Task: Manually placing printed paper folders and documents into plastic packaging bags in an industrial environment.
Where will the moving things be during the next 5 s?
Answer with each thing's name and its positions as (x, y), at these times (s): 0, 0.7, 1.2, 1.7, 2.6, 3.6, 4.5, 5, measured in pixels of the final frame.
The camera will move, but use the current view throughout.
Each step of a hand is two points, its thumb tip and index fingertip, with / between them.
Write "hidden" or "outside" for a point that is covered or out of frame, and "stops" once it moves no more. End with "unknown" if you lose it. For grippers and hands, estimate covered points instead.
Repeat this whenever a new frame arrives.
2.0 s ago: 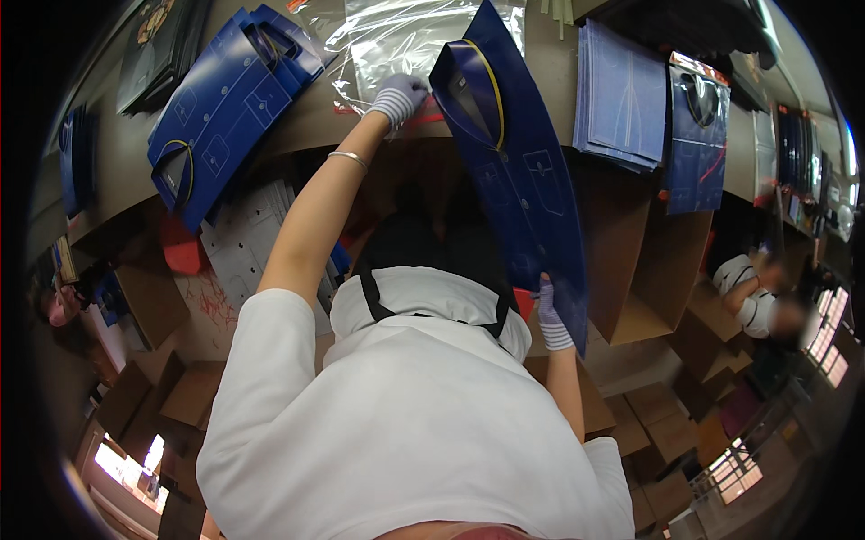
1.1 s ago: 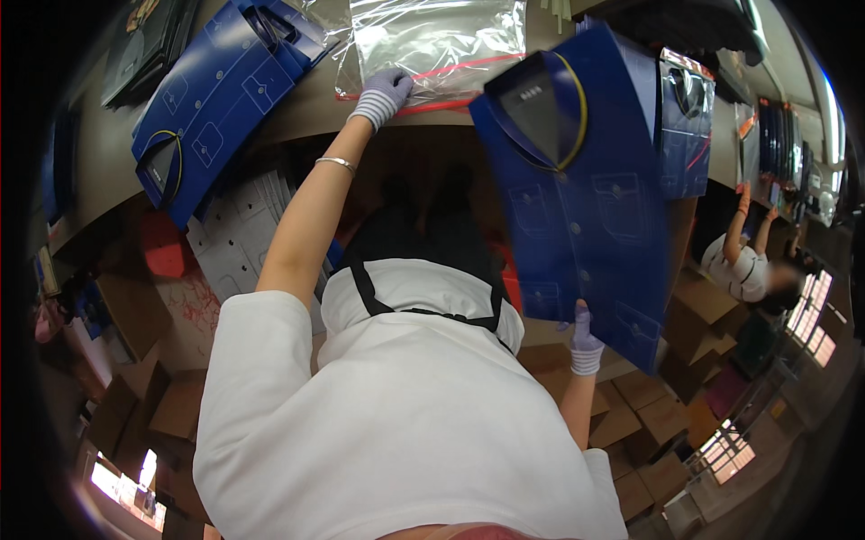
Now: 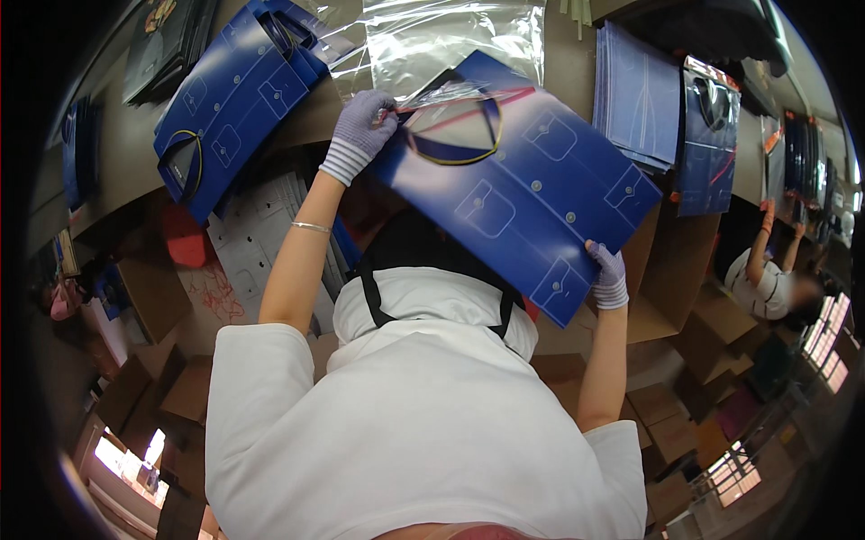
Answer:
dark blue paper shirt: (520, 182) (515, 184) (512, 177) (470, 141) (473, 141) (467, 45) (471, 36) (466, 73)
clear plastic bag with red trim: (453, 47) (445, 50) (461, 45) (453, 46) (475, 135) (467, 45) (471, 36) (466, 73)
light blue paper trousers: (638, 97) (638, 97) (638, 97) (638, 97) (638, 97) (656, 117) (518, 183) (469, 57)
left hand: (394, 116)/(393, 105) (366, 132)/(364, 124) (398, 143)/(396, 135) (393, 88)/(388, 89) (414, 255)/(416, 250) (478, 109)/(478, 101) (491, 93)/(488, 87) (458, 125)/(465, 116)
right hand: (591, 244)/(589, 224) (575, 260)/(575, 244) (550, 261)/(551, 251) (561, 134)/(558, 135) (537, 231)/(544, 217) (691, 160)/(696, 157) (565, 256)/(555, 253) (525, 111)/(519, 95)

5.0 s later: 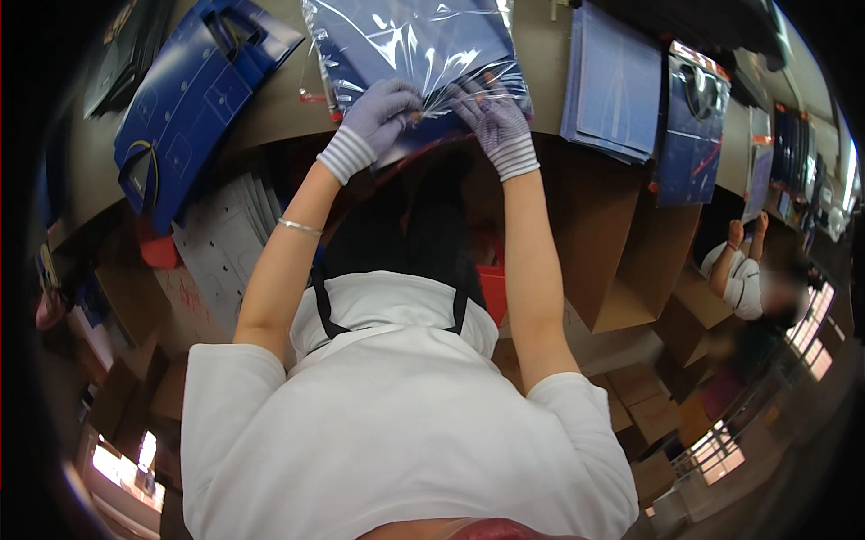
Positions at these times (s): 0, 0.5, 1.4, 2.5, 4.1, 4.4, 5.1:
dark blue paper shirt: (419, 61) (419, 74) (388, 69) (735, 178) hidden hidden hidden
clear plastic bag with red trim: (419, 61) (408, 77) (374, 73) (732, 179) hidden hidden (703, 128)
light blue paper trousers: (426, 40) (425, 47) (395, 44) hidden hidden hidden hidden
dark blue paper shirt: (182, 119) (182, 119) (182, 119) (182, 119) (495, 157) (394, 173) (590, 212)
clear plastic bag with red trim: (334, 84) (334, 84) (334, 84) (334, 84) outside outside (413, 38)
left hand: (410, 118)/(417, 108) (345, 152)/(361, 160) (306, 137)/(337, 124) (335, 119)/(340, 109) (383, 68)/(385, 66) (396, 58)/(394, 57) (394, 67)/(398, 61)
right hand: (485, 100)/(479, 81) (376, 162)/(374, 151) (424, 174)/(417, 163) (728, 145)/(728, 145) (556, 312)/(569, 288) (514, 272)/(516, 249) (573, 323)/(590, 314)

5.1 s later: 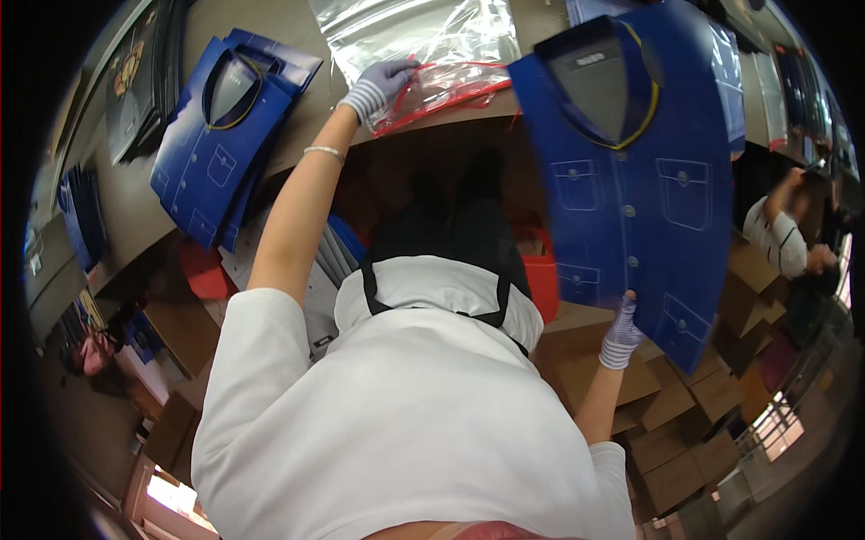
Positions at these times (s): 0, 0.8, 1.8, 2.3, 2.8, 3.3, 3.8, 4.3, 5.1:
dark blue paper shirt: (624, 182) (577, 150) (527, 157) (526, 155) (477, 133) (488, 126) (486, 111) (418, 53) (385, 64)
clear plastic bag with red trim: (422, 47) (405, 40) (395, 38) (404, 42) (417, 32) (437, 38) (478, 92) (443, 46) (442, 39)
light blue paper trousers: (618, 48) (618, 48) (618, 48) (618, 48) (618, 48) (618, 48) (618, 48) (618, 48) (675, 106)
left hand: (411, 76)/(413, 70) (409, 56)/(390, 37) (356, 108)/(348, 101) (375, 118)/(371, 115) (389, 86)/(383, 95) (388, 110)/(386, 108) (422, 216)/(425, 216) (451, 204)/(457, 201) (454, 109)/(454, 99)
right hand: (627, 293)/(642, 282) (611, 246)/(626, 233) (582, 232)/(581, 215) (569, 229)/(566, 218) (550, 165)/(550, 173) (544, 73)/(550, 71) (544, 183)/(550, 171) (488, 144)/(478, 134) (712, 178)/(709, 170)

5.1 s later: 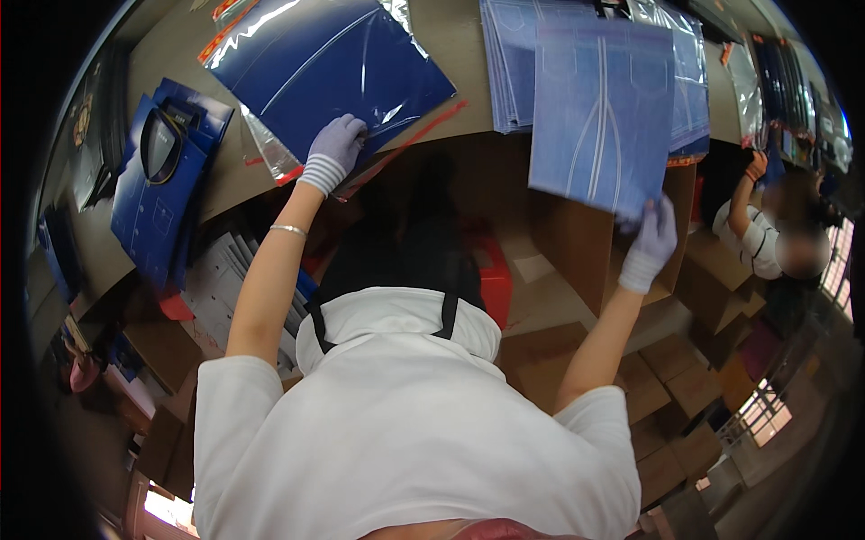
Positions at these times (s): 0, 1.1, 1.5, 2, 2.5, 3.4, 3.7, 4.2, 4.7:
dark blue paper shirt: (328, 78) (293, 134) (305, 135) (288, 151) (271, 148) (614, 117) (710, 64) (677, 72) (656, 78)
clear plastic bag with red trim: (328, 78) (288, 137) (301, 137) (283, 153) (268, 150) (612, 106) (711, 64) (674, 63) (654, 72)
light blue paper trousers: (600, 116) (319, 70) (325, 88) (318, 96) (306, 94) (583, 60) hidden hidden hidden
dark blue paper shirt: (155, 196) (155, 196) (155, 196) (155, 196) (155, 196) (155, 196) (155, 196) (155, 196) (139, 206)
left hand: (361, 141)/(360, 131) (339, 157)/(338, 148) (291, 207)/(302, 207) (294, 200)/(302, 200) (257, 197)/(277, 181) (234, 199)/(253, 184) (291, 162)/(308, 154) (250, 197)/(236, 191) (154, 183)/(152, 186)
right hand: (649, 198)/(648, 187) (391, 132)/(392, 105) (342, 211)/(338, 201) (358, 193)/(360, 184) (395, 228)/(391, 216) (689, 213)/(688, 198) (684, 109)/(690, 97) (646, 88)/(658, 72) (440, 127)/(438, 92)

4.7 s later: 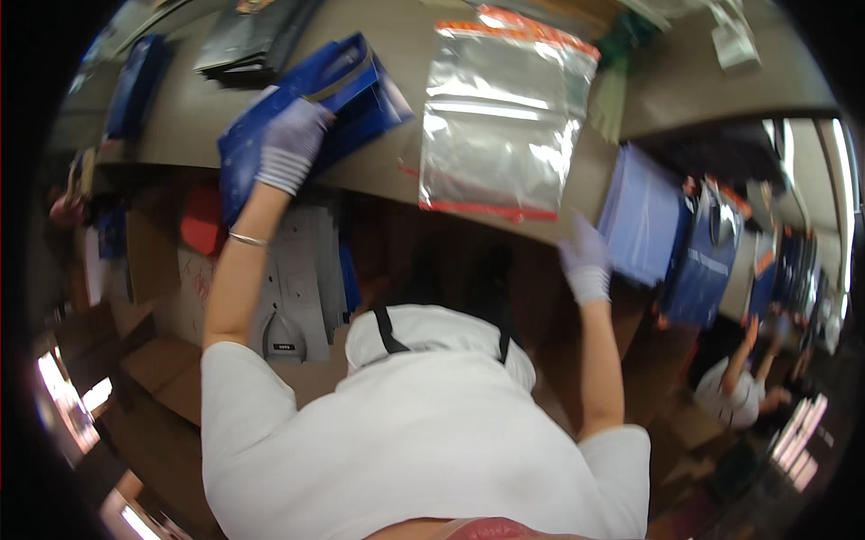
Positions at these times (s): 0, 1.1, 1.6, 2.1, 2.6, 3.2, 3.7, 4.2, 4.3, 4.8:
dark blue paper shirt: (291, 121) (288, 122) (411, 177) (583, 225) (621, 271) (577, 285) (508, 297) (518, 282) (518, 282) (508, 276)
clear plastic bag with red trim: (503, 121) (503, 121) (503, 121) (481, 137) (468, 133) (482, 141) (486, 126) (481, 137) (482, 138) (488, 147)
left hand: (326, 117)/(321, 117) (331, 125)/(322, 115) outside (474, 201)/(473, 192) (473, 165)/(467, 169) (480, 103)/(475, 98) (494, 173)/(489, 162) (416, 187)/(415, 177) (417, 191)/(415, 180) (422, 204)/(423, 197)
right hand: (567, 238)/(577, 214) (449, 284)/(453, 258) (417, 228)/(455, 180) (558, 303)/(570, 297) (594, 358)/(601, 347) (554, 378)/(566, 370) (538, 393)/(544, 382) (541, 371)/(542, 358) (538, 372)/(540, 359) (507, 369)/(510, 354)

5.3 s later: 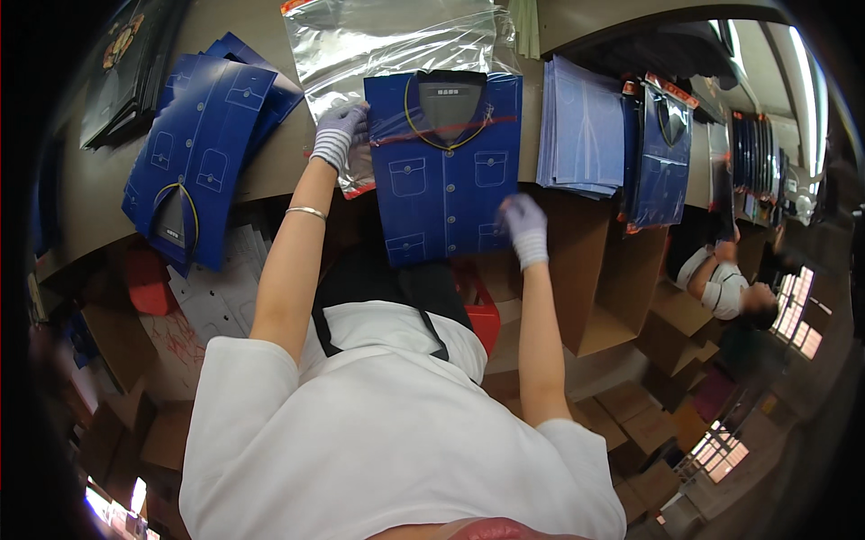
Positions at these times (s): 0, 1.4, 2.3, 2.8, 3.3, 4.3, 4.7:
dark blue paper shirt: (446, 165) (452, 151) (413, 84) (429, 81) (435, 80) (421, 133) (426, 133)
clear plastic bag with red trim: (406, 67) (453, 148) (415, 84) (431, 82) (436, 80) (421, 133) (426, 133)
light blue paper trousers: (585, 127) (585, 127) (586, 137) (630, 203) (527, 235) (423, 100) (432, 104)
left hand: (366, 105)/(368, 107) (373, 265)/(378, 260) (416, 167)/(418, 155) (434, 139)/(433, 138) (452, 131)/(450, 125) (339, 200)/(349, 208) (363, 200)/(369, 201)
right hand: (505, 205)/(505, 204) (541, 224)/(542, 211) (618, 175)/(628, 177) (663, 273)/(665, 260) (561, 306)/(565, 294) (446, 215)/(444, 206) (373, 214)/(374, 204)

